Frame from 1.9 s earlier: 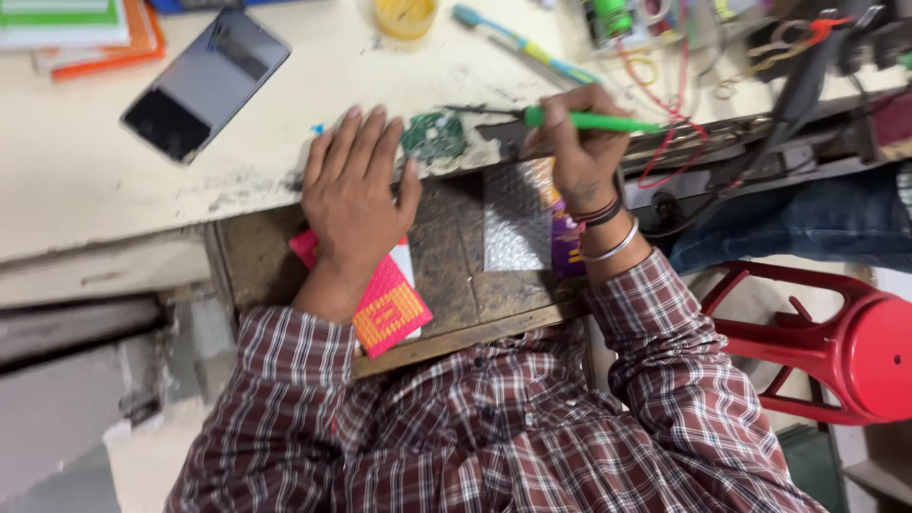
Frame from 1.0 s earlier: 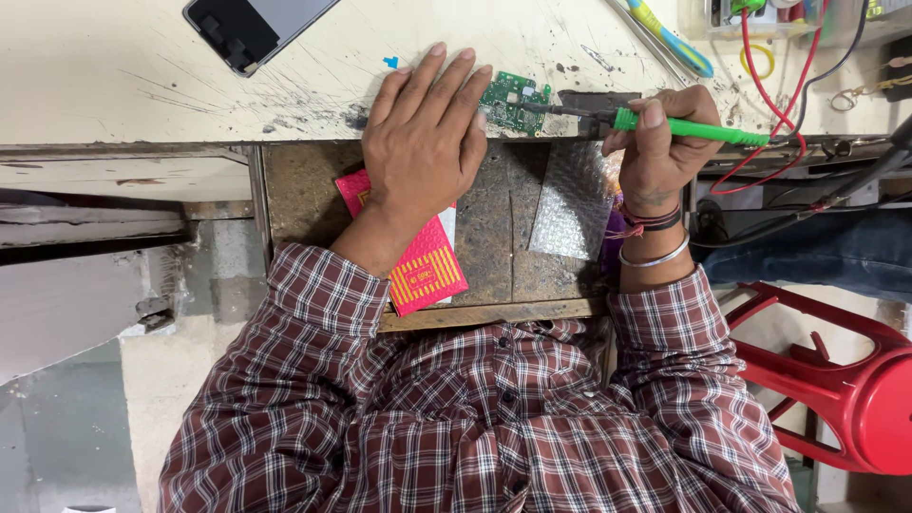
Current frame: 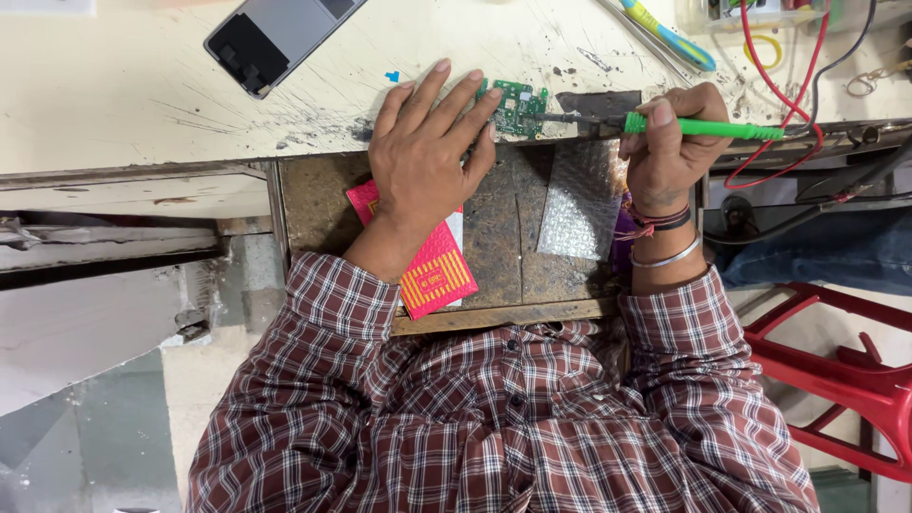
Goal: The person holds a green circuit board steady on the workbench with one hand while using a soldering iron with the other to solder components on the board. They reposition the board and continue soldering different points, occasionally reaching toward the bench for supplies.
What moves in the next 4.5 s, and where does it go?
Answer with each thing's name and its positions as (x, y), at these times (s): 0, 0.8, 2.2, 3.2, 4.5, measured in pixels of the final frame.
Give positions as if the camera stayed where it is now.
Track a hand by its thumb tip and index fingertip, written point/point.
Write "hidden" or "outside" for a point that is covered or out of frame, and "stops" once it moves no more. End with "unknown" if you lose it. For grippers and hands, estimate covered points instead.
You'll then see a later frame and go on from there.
left hand: (486, 123)/(493, 95) (492, 124)/(499, 96) (505, 140)/(525, 96) (500, 132)/(496, 118) (495, 129)/(497, 111)
right hand: (668, 103)/(661, 117) (662, 105)/(657, 120) (660, 120)/(652, 125) (668, 115)/(662, 126) (662, 110)/(656, 124)

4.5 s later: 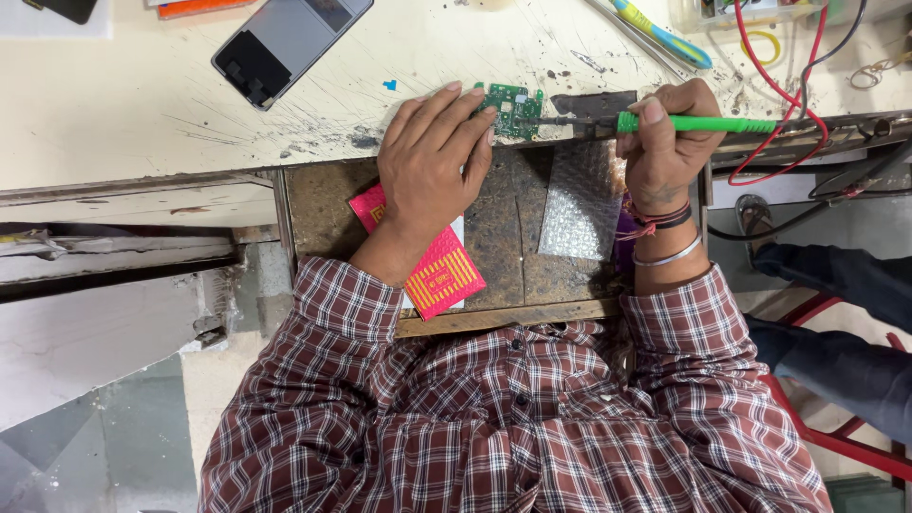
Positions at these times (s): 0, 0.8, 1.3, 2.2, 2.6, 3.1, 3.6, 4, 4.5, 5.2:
green circuit board: (509, 111) (507, 108) (507, 107) (505, 105) (507, 107) (460, 87) (448, 75) (468, 75) (494, 104) (496, 108)
green-handled soldering iron: (641, 123) (639, 113) (639, 113) (638, 112) (642, 110) (681, 99) (682, 97) (682, 97) (647, 113) (624, 118)
left hand: (486, 130)/(487, 112) (483, 127)/(486, 108) (482, 125)/(486, 105) (481, 124)/(484, 108) (495, 130)/(491, 94) (458, 111)/(447, 65) (435, 101)/(434, 48) (452, 103)/(461, 51) (475, 132)/(482, 90) (484, 126)/(489, 86)
right hand: (654, 102)/(650, 117) (655, 92)/(652, 109) (654, 91)/(651, 108) (651, 90)/(649, 107) (659, 90)/(656, 107) (719, 86)/(701, 102) (721, 85)/(702, 102) (722, 86)/(700, 104) (672, 99)/(665, 108) (636, 105)/(637, 111)

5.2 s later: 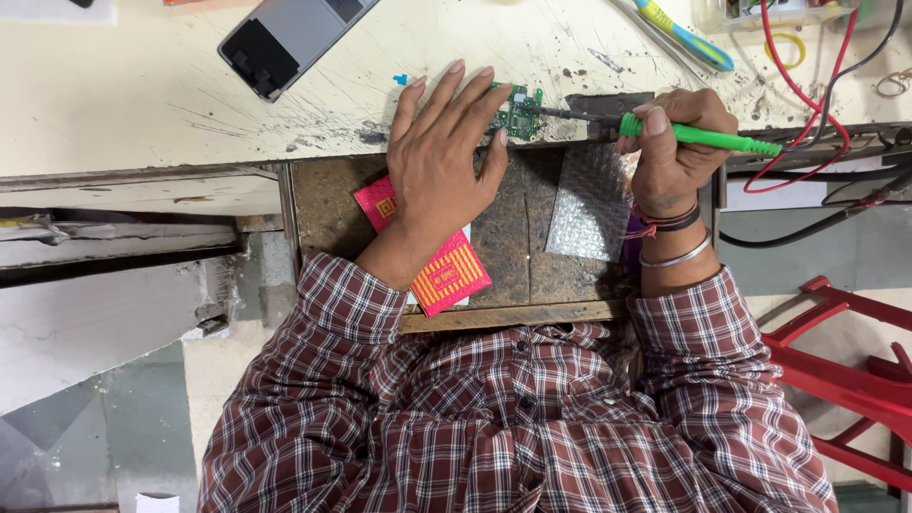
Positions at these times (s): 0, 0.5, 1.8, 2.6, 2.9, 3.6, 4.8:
green circuit board: (512, 113) (511, 114) (520, 127) (521, 126) (540, 167) (507, 199) (498, 197)
green-handled soldering iron: (643, 127) (644, 128) (648, 135) (658, 133) (674, 130) (632, 182) (617, 197)
left hand: (498, 131)/(505, 89) (493, 131)/(501, 93) (496, 143)/(509, 107) (508, 145)/(508, 108) (536, 199)/(531, 150) (496, 221)/(510, 164) (480, 223)/(492, 173)
right hand: (657, 115)/(656, 119) (661, 112)/(659, 119) (658, 118)/(653, 128) (678, 112)/(669, 127) (702, 112)/(691, 125) (645, 167)/(640, 175) (622, 186)/(618, 188)

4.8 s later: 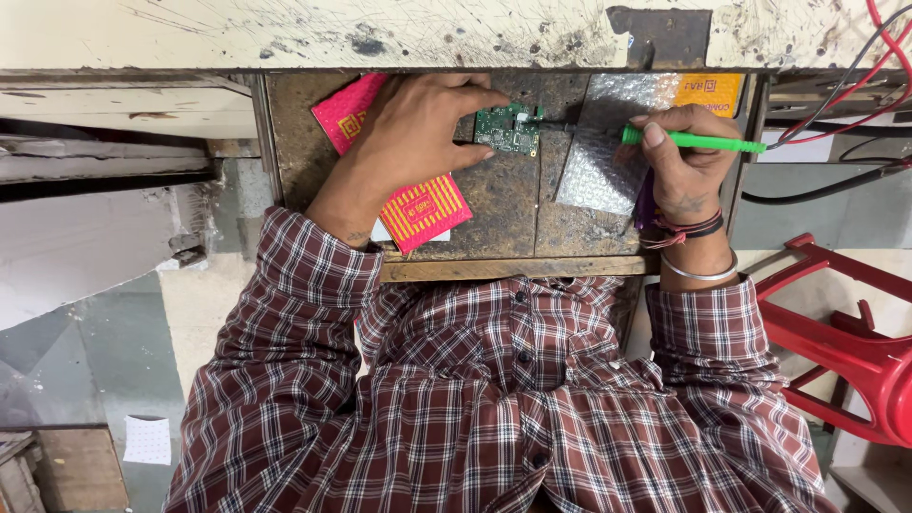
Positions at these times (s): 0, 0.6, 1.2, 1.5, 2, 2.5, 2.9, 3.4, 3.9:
green circuit board: (507, 128) (509, 132) (510, 133) (515, 132) (510, 137) (509, 140) stops
right hand: (650, 123)/(643, 126) (644, 127)/(639, 130) (645, 129)/(640, 132) (653, 124)/(647, 131) (639, 127)/(631, 131) (633, 129)/(622, 130) (632, 127)/(623, 130) (630, 135)/(621, 138) (635, 137)/(628, 136)

